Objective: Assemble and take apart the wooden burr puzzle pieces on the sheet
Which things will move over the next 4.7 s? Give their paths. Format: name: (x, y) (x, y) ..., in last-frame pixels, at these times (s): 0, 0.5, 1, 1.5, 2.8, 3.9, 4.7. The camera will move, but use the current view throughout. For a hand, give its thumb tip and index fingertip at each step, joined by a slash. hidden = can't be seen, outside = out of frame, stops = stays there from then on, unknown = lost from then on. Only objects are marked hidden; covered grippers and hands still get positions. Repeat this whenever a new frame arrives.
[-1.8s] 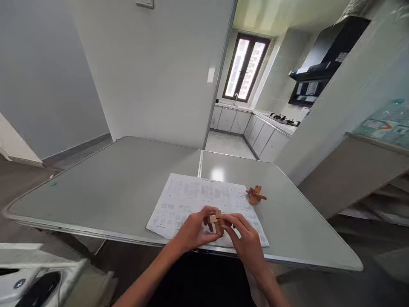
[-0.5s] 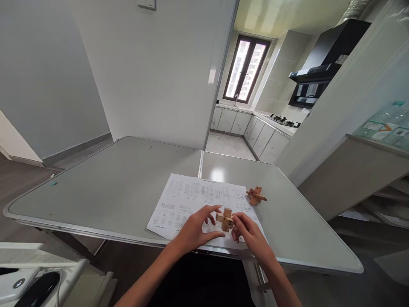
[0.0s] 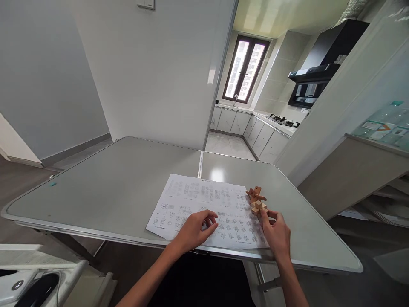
left hand: (220, 225)/(220, 220) (210, 222)/(213, 220) (166, 203)/(166, 200) (166, 203)/(166, 202) (163, 204)/(163, 202) stops
right hand: (262, 208)/(265, 214) (261, 211)/(264, 214) (261, 216)/(262, 220) (242, 223)/(240, 229) stops

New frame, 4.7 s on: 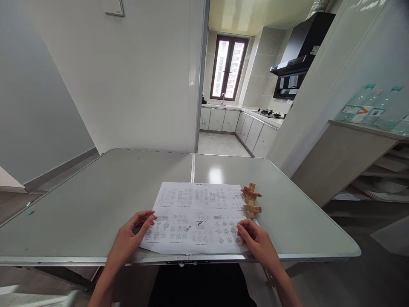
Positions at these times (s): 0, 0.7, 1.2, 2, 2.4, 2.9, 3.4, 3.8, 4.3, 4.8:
flat wooden piece with C-shaped notch: (251, 193) (251, 193) (251, 193) (251, 193) (251, 193) (251, 193) (250, 193) (248, 187) (212, 226) (209, 231)
flat wooden piece with central slot: (251, 191) (251, 191) (251, 191) (251, 191) (251, 191) (251, 191) (251, 191) (248, 184) (213, 220) (209, 224)
flat wooden piece with narrow neck: (252, 194) (252, 194) (252, 194) (252, 194) (252, 194) (252, 194) (250, 193) (248, 186) (209, 222) (206, 228)
left hand: (155, 217)/(155, 214) (154, 217)/(155, 214) (155, 218)/(155, 214) (154, 217)/(155, 215) (155, 217)/(155, 214) (154, 218)/(155, 215) (155, 218)/(155, 216) (154, 219)/(155, 217) (197, 242)/(191, 207) (213, 245)/(206, 209)
right hand: (238, 225)/(238, 232) (239, 225)/(237, 231) (238, 226)/(238, 232) (238, 226)/(238, 232) (238, 226)/(238, 232) (249, 215)/(247, 220) (253, 192)/(255, 192) (250, 184)/(252, 188) (219, 223)/(218, 223) (217, 227)/(215, 228)

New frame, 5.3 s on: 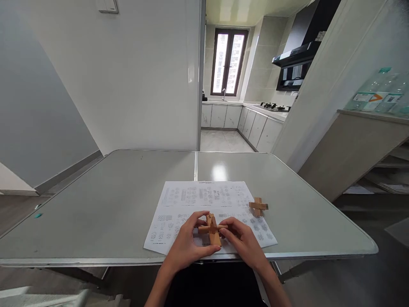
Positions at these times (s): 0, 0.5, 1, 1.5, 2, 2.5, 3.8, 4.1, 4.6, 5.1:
flat wooden piece with central slot: (213, 226) (213, 230) (212, 234) (212, 229) (214, 226) (212, 235) (211, 238) (211, 229) stops
left hand: (219, 249)/(211, 215) (224, 260)/(216, 218) (221, 262)/(217, 221) (222, 257)/(215, 215) (218, 251)/(210, 212) (220, 256)/(215, 216) (221, 256)/(215, 215) (224, 261)/(213, 212) (223, 255)/(213, 213) (224, 254)/(213, 214)
right hand: (221, 228)/(220, 228) (222, 231)/(221, 233) (221, 233)/(220, 234) (222, 229)/(221, 230) (226, 226)/(219, 219) (222, 230)/(226, 237) (221, 232)/(227, 238) (222, 233)/(227, 238) (222, 230)/(219, 230) (223, 230)/(220, 230)

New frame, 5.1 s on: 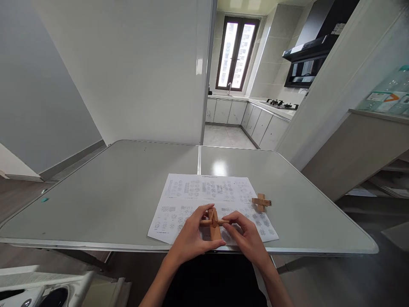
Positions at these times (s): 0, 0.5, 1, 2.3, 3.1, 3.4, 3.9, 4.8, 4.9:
flat wooden piece with C-shaped notch: (215, 226) (214, 226) (214, 225) (214, 227) (219, 220) (225, 223) (225, 229) (223, 233) (223, 233)
flat wooden piece with central slot: (213, 220) (213, 220) (213, 219) (213, 222) (217, 221) (226, 224) (230, 231) (228, 234) (227, 235)
flat wooden piece with narrow neck: (215, 222) (214, 222) (215, 222) (214, 223) (219, 220) (225, 223) (227, 230) (226, 233) (225, 233)
left hand: (226, 245)/(216, 206) (226, 244)/(217, 207) (224, 243)/(216, 208) (224, 244)/(216, 208) (230, 243)/(220, 194) (236, 250)/(230, 197) (242, 261)/(233, 207) (236, 260)/(231, 210) (235, 260)/(229, 210)
right hand: (225, 222)/(223, 222) (225, 221)/(222, 221) (225, 221)/(222, 221) (226, 223)/(223, 224) (236, 214)/(228, 213) (233, 215)/(229, 221) (238, 221)/(233, 227) stops

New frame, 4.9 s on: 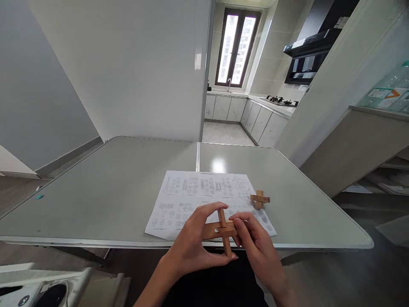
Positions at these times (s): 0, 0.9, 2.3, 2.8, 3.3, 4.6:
flat wooden piece with C-shaped notch: (220, 230) (217, 227) (218, 263) (218, 265) (211, 248) (201, 230)
flat wooden piece with central slot: (225, 232) (220, 228) (223, 265) (222, 268) (212, 249) (200, 223)
flat wooden piece with narrow neck: (223, 230) (219, 226) (218, 262) (217, 264) (211, 245) (200, 224)
left hand: (233, 258)/(227, 207) (228, 253)/(220, 204) outside/(224, 229) outside/(221, 228) outside/(206, 217) (209, 231)/(212, 221)
right hand: (237, 219)/(229, 225) (231, 218)/(225, 229) (237, 246)/(229, 257) (235, 252)/(227, 257) (219, 256)/(210, 257) (211, 227)/(210, 232)

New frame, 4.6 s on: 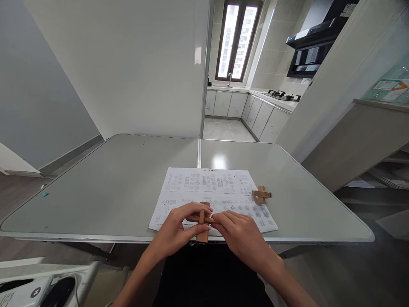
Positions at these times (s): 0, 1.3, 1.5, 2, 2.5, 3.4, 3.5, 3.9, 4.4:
flat wooden piece with C-shaped notch: (203, 224) (202, 222) (202, 221) (202, 216) (175, 190) (168, 185) stops
flat wooden piece with central slot: (202, 218) (203, 215) (202, 217) (203, 217) (208, 198) (186, 193) (185, 195) (167, 192) (162, 189)
flat wooden piece with narrow neck: (203, 219) (205, 218) (204, 218) (206, 219) (211, 200) (188, 192) (188, 194) (193, 190) (181, 181)
left hand: (212, 226)/(214, 216) (209, 223)/(213, 213) (212, 239)/(212, 207) (211, 240)/(208, 196) (185, 198)/(172, 175) (190, 210)/(189, 174) (189, 211)/(190, 178) (172, 205)/(170, 177) (173, 195)/(164, 185)
right hand: (213, 222)/(212, 227) (219, 219)/(215, 223) (218, 220)/(214, 223) (219, 220)/(214, 223) (220, 204)/(221, 214) (195, 189)/(204, 201) (195, 190)/(203, 202) (200, 187)/(206, 198) (187, 183)/(185, 186)

